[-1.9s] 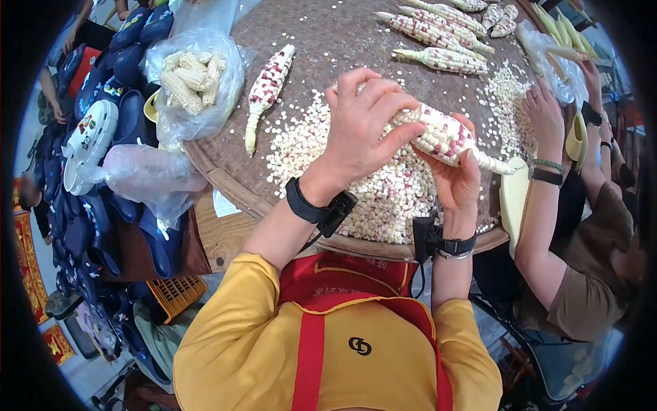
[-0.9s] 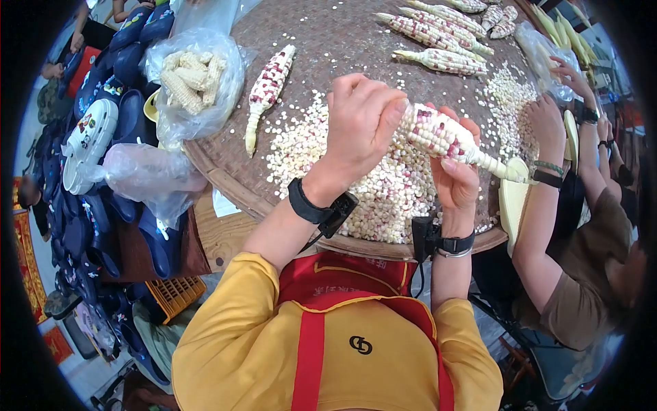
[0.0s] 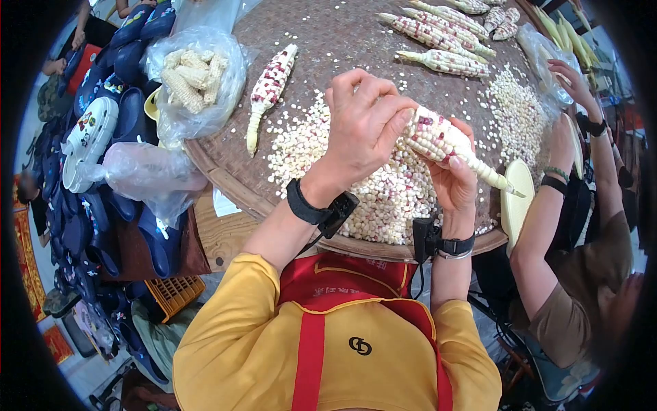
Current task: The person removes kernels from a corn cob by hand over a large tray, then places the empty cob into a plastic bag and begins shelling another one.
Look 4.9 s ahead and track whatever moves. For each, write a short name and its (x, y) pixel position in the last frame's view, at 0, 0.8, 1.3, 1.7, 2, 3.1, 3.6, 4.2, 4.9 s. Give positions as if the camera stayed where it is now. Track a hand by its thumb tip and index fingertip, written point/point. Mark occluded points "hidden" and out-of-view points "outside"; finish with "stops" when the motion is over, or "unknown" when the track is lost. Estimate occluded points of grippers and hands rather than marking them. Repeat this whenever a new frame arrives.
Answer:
right hand: (452, 157)/(450, 116) (443, 167)/(457, 118) unknown

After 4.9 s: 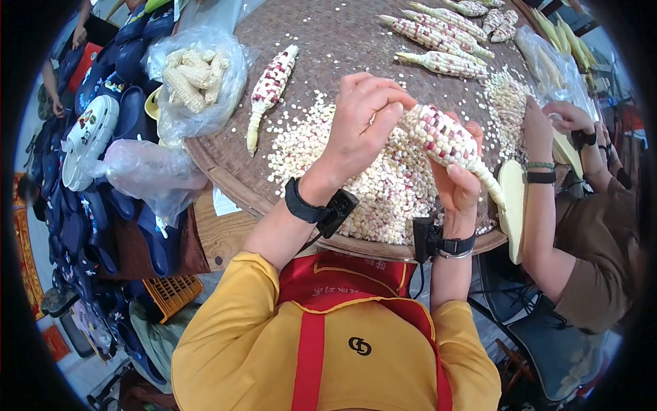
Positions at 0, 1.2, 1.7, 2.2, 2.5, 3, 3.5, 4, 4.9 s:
left hand: (400, 110)/(406, 106) (399, 114)/(407, 108) (410, 115)/(409, 107) (415, 122)/(410, 113) (411, 119)/(409, 113) (398, 112)/(404, 110) (412, 118)/(407, 108) (396, 110)/(407, 107) (399, 113)/(405, 110)
right hand: (449, 168)/(468, 124) (452, 162)/(456, 116) (446, 168)/(458, 116) (446, 173)/(464, 123) (444, 174)/(463, 123) (467, 154)/(450, 119) (450, 164)/(449, 121) (449, 169)/(455, 116) (443, 177)/(458, 121)

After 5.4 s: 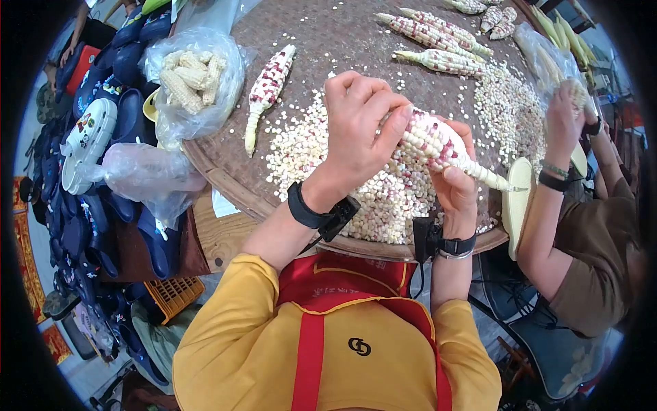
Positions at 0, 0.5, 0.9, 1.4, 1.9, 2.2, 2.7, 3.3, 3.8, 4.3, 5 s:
left hand: (404, 114)/(402, 108) (400, 118)/(411, 109) (417, 122)/(407, 106) (405, 115)/(411, 103) (405, 114)/(409, 103) (398, 111)/(410, 103) (404, 116)/(407, 107) (395, 110)/(411, 104) (404, 113)/(409, 104) (396, 110)/(405, 108) (394, 113)/(403, 110)
right hand: (446, 170)/(446, 121) (455, 161)/(456, 117) (443, 169)/(452, 120) (449, 166)/(457, 118) (443, 170)/(456, 123) (445, 170)/(457, 124) (450, 161)/(436, 115) (446, 167)/(451, 112) (438, 170)/(448, 115) (437, 172)/(450, 115) (443, 172)/(455, 112)

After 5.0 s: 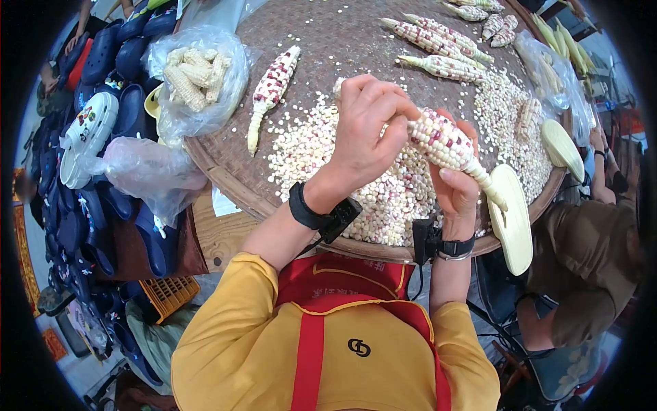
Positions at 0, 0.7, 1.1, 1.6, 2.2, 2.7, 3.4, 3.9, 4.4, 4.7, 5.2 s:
left hand: (400, 117)/(409, 114) (415, 120)/(416, 110) (407, 113)/(416, 107) (416, 120)/(418, 107) (406, 113)/(415, 106) (413, 127)/(423, 111) (418, 123)/(418, 113) (406, 114)/(414, 110) (409, 112)/(412, 109) (403, 107)/(407, 105) (420, 122)/(417, 109)
right hand: (446, 174)/(457, 116) (468, 153)/(450, 115) (469, 148)/(450, 117) (456, 160)/(459, 114) (451, 165)/(455, 118) (458, 170)/(469, 122) (448, 177)/(456, 120) (447, 173)/(454, 118) (439, 175)/(449, 119) (438, 172)/(447, 117) (463, 155)/(455, 116)

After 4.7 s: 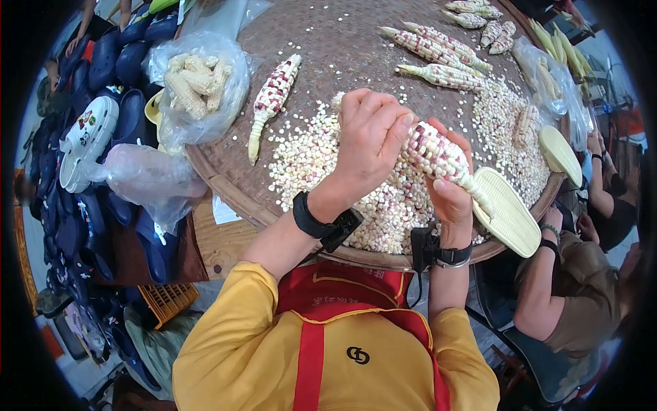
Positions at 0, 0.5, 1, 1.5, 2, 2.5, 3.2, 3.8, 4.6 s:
white and purple corn cob: (421, 145) (427, 141) (423, 141) (434, 145) (441, 136) (433, 140) (433, 136) stops
left hand: (404, 119)/(408, 117) (420, 134)/(418, 121) (412, 125)/(413, 118) (417, 133)/(418, 112) (412, 128)/(420, 114) (417, 135)/(417, 113) (417, 130)/(427, 114) (426, 141)/(432, 125) (408, 119)/(418, 116)
right hand: (437, 183)/(447, 128) (462, 165)/(455, 126) (452, 166)/(445, 129) (446, 175)/(450, 130) (467, 167)/(468, 127) (454, 169)/(456, 126) (464, 161)/(460, 126) (467, 160)/(459, 128) (460, 164)/(466, 129)

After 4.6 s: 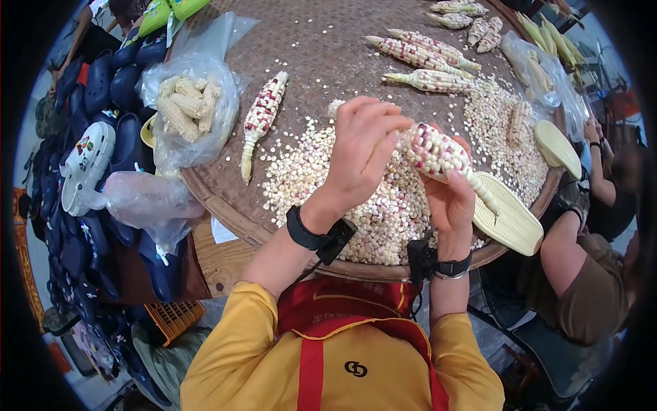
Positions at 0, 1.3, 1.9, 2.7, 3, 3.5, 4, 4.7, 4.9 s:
white and purple corn cob: (422, 147) (418, 149) (428, 144) (420, 148) (416, 152) (415, 149) (413, 158) stops
left hand: (390, 132)/(401, 127) (407, 151)/(404, 127) (380, 122)/(378, 110) (405, 139)/(398, 112) (403, 141)/(399, 119) (409, 149)/(402, 126) (393, 137)/(397, 124) (407, 147)/(402, 133) (398, 138)/(402, 129)
right hand: (448, 173)/(452, 135) (453, 158)/(441, 134) (461, 174)/(465, 132) (435, 185)/(450, 134) (425, 197)/(451, 143) (450, 188)/(450, 138) (426, 199)/(443, 144) (424, 204)/(447, 151) (420, 200)/(440, 150)

